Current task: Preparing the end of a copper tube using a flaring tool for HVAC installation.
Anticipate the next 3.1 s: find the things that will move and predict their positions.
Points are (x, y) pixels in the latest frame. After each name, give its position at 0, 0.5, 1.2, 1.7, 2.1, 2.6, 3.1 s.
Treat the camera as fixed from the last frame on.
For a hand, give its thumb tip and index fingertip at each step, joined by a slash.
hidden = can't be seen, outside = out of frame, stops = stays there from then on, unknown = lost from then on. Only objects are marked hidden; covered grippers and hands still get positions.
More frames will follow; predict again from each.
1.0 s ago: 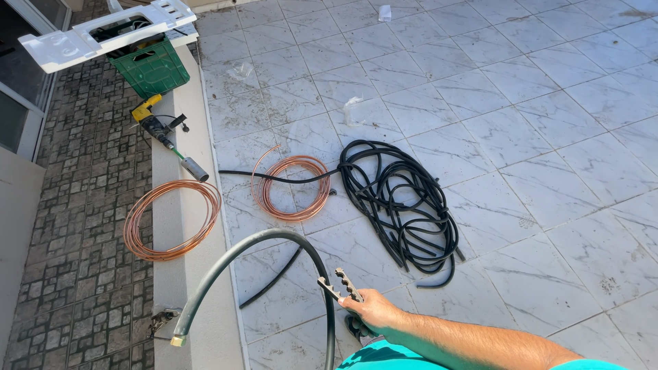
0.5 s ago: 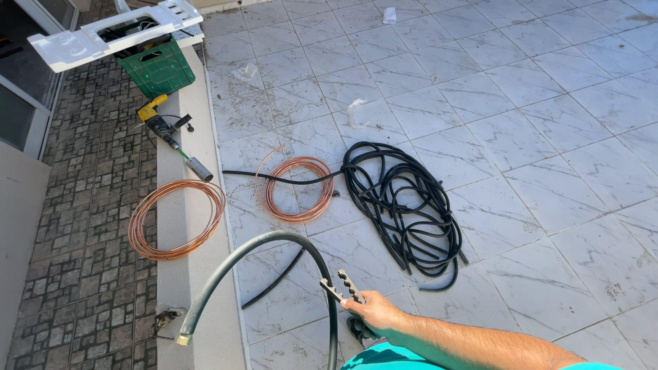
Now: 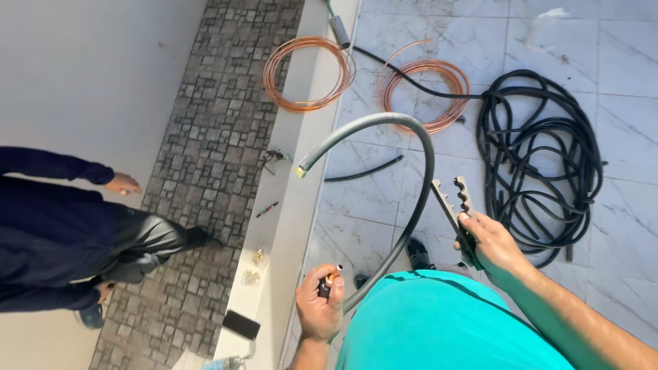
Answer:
metal flaring bar with holes: (461, 220) (345, 292) (336, 314) (331, 305) (333, 301) stops
curved copper tube in dark foam insulation: (429, 159) (469, 139) (495, 151) (473, 155) (468, 150) (451, 160) (451, 158)
left hand: (341, 283)/(335, 274) (330, 312)/(326, 295) (330, 329)/(315, 309) (327, 339)/(324, 305) (331, 333)/(325, 295) (337, 328)/(335, 302) (339, 328)/(332, 295)
right hand: (460, 219)/(457, 233) (357, 305)/(330, 273) (346, 348)/(317, 293) (342, 333)/(313, 286) (343, 328)/(316, 283) (346, 322)/(316, 282) (348, 322)/(320, 294)

